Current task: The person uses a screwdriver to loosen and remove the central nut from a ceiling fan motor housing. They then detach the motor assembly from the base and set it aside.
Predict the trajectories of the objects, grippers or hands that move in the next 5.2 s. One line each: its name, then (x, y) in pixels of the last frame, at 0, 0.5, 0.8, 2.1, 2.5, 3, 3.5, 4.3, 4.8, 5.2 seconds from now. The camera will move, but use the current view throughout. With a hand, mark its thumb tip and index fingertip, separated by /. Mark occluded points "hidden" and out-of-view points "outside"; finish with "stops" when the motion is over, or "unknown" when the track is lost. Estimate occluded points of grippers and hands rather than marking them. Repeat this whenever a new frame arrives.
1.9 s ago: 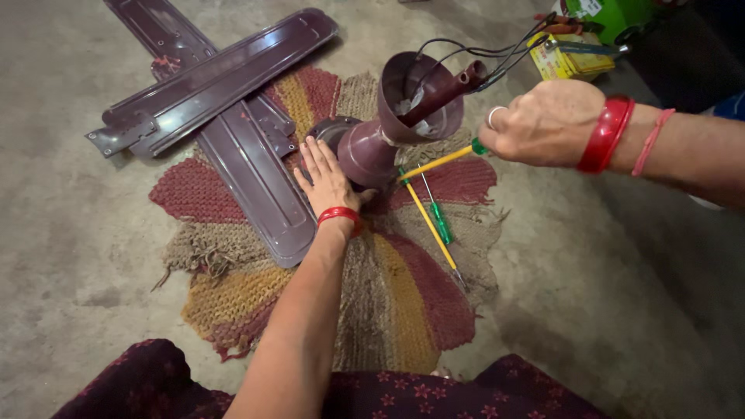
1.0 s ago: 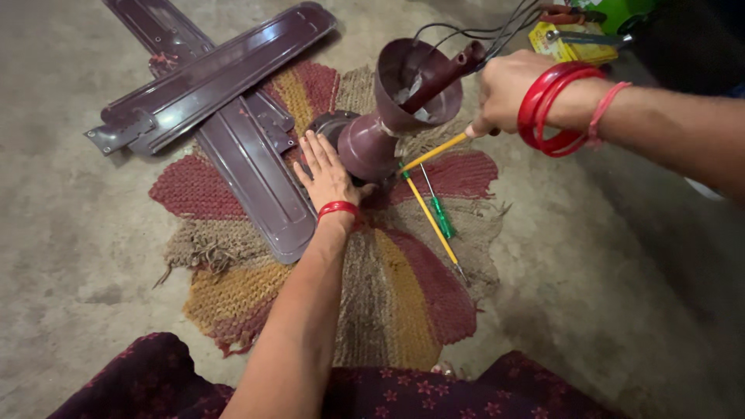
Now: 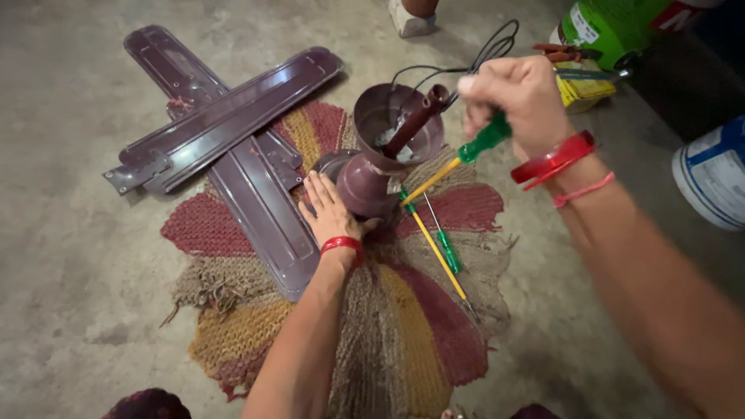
large screwdriver with green handle and yellow shaft: (454, 164) (449, 156) (452, 171) (475, 168) (461, 159) (460, 163) (457, 162) (459, 158) (460, 160) (449, 154)
right hand: (468, 83)/(483, 110) (492, 94)/(506, 124) (499, 100)/(505, 140) (538, 121)/(532, 100) (492, 131)/(489, 100) (469, 131)/(498, 113) (488, 132)/(485, 103) (491, 127)/(486, 96) (495, 143)/(488, 92) (464, 120)/(483, 96)

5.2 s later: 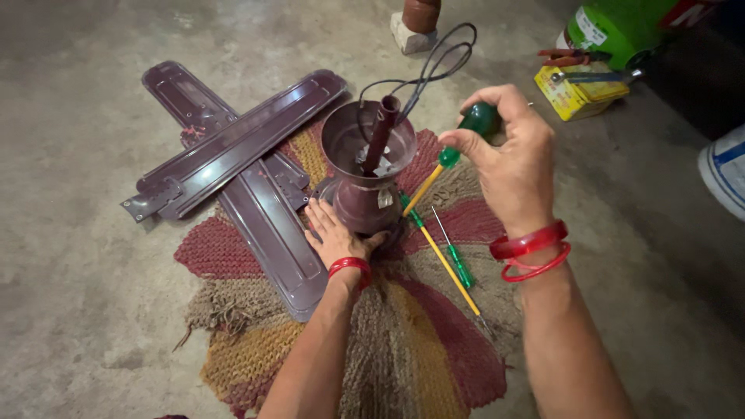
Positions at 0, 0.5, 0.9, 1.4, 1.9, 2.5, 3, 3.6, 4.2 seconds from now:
large screwdriver with green handle and yellow shaft: (438, 171) (436, 173) (434, 170) (434, 172) (431, 175) (455, 176) (463, 176) (495, 180) (474, 179)
left hand: (386, 239)/(317, 201) (386, 239)/(317, 202) (387, 237)/(317, 200) (385, 236)/(316, 198) (382, 234)/(315, 196) (388, 242)/(318, 204) (329, 254)/(331, 188) (359, 248)/(316, 209) (379, 244)/(317, 203)
right hand: (450, 137)/(468, 111) (444, 134)/(476, 103) (440, 136)/(448, 93) (447, 149)/(446, 103) (455, 149)/(445, 105) (463, 142)/(488, 114) (477, 132)/(500, 111) (531, 138)/(560, 117) (503, 152)/(527, 135)

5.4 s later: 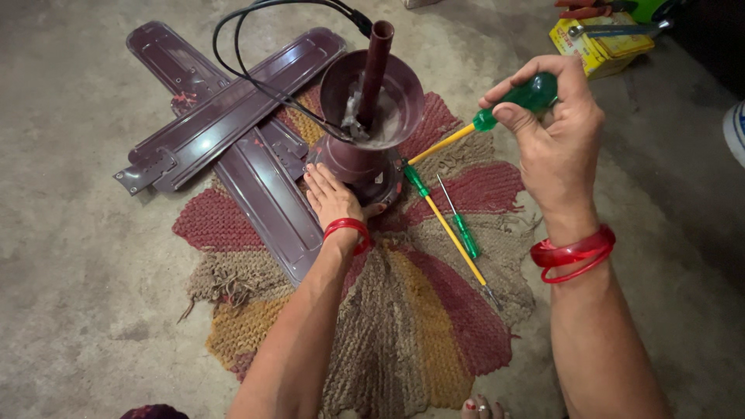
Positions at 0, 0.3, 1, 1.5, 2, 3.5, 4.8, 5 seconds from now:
large screwdriver with green handle and yellow shaft: (468, 129) (468, 129) (470, 127) (468, 129) (467, 129) (445, 96) (454, 101) (450, 96)
left hand: (386, 209)/(314, 166) (386, 209)/(314, 165) (386, 209)/(314, 166) (385, 208)/(314, 165) (385, 208)/(313, 166) (383, 208)/(312, 166) (340, 185)/(312, 154) (339, 190)/(312, 161)
right hand: (491, 99)/(517, 83) (492, 99)/(516, 83) (493, 97)/(518, 82) (490, 101)/(513, 85) (491, 100)/(515, 84) (454, 45)/(460, 23) (462, 46)/(494, 22) (483, 29)/outside

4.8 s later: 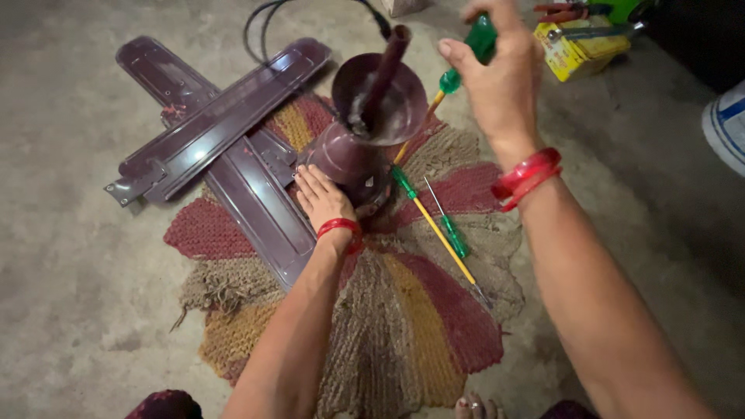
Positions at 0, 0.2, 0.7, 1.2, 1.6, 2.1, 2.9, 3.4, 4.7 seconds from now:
large screwdriver with green handle and yellow shaft: (439, 98) (435, 92) (425, 98) (426, 97) (429, 107) (425, 103) (424, 86) (443, 121) (457, 115)
left hand: (332, 187)/(304, 156) (331, 192)/(304, 163) (356, 199)/(307, 165) (376, 209)/(307, 165) (346, 197)/(302, 162) (360, 204)/(310, 174) (372, 207)/(304, 167) (344, 192)/(300, 160) (327, 185)/(306, 159)
right hand: (444, 46)/(473, 23) (463, 29)/outside (448, 45)/(447, 21) (440, 41)/(447, 22) (438, 30)/(464, 32) (459, 63)/outside (432, 22)/(464, 3) (478, 100)/(477, 81) (468, 100)/(490, 66)

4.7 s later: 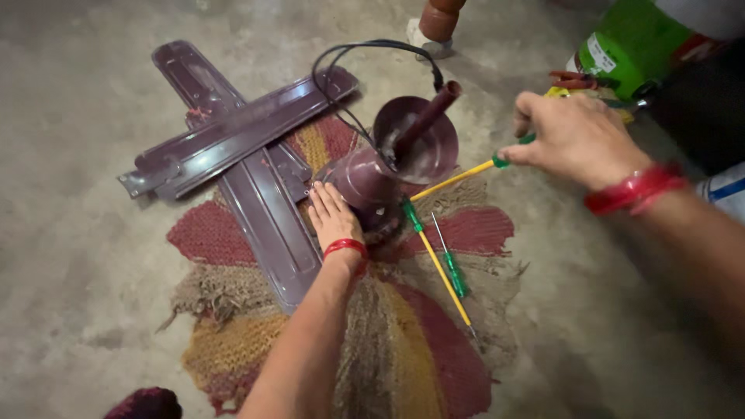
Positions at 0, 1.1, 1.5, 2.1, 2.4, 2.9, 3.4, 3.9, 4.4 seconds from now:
large screwdriver with green handle and yellow shaft: (484, 166) (473, 180) (481, 182) (487, 177) (499, 189) (477, 195) (474, 189) (475, 190) (502, 208)
right hand: (496, 154)/(520, 128) (509, 165)/(511, 163) (507, 191)/(518, 169) (506, 185)/(514, 159) (536, 183)/(533, 182) (515, 186)/(521, 186) (499, 195)/(517, 177) (488, 190)/(520, 171) (526, 208)/(550, 213)

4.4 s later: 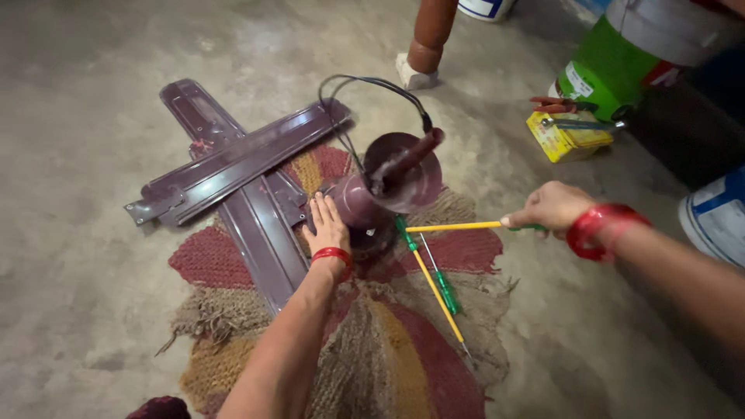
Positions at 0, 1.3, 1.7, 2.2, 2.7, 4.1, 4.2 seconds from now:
large screwdriver with green handle and yellow shaft: (487, 225) (437, 192) (442, 200) (450, 191) (466, 218) (454, 210) (455, 210)
maroon ceiling fan motor with downrod and canopies: (369, 199) (372, 207) (372, 207) (376, 209) (378, 211) stops
left hand: (334, 229)/(325, 197) (357, 262)/(334, 192) (358, 260)/(334, 190) (356, 263)/(335, 192) (346, 240)/(335, 191) (357, 259)/(342, 198) (356, 256)/(342, 195)
right hand: (509, 225)/(532, 230) (451, 188)/(467, 182) (466, 192)/(473, 187) (453, 188)/(479, 184) (498, 223)/(497, 209) (451, 214)/(476, 214) (454, 209)/(466, 203)

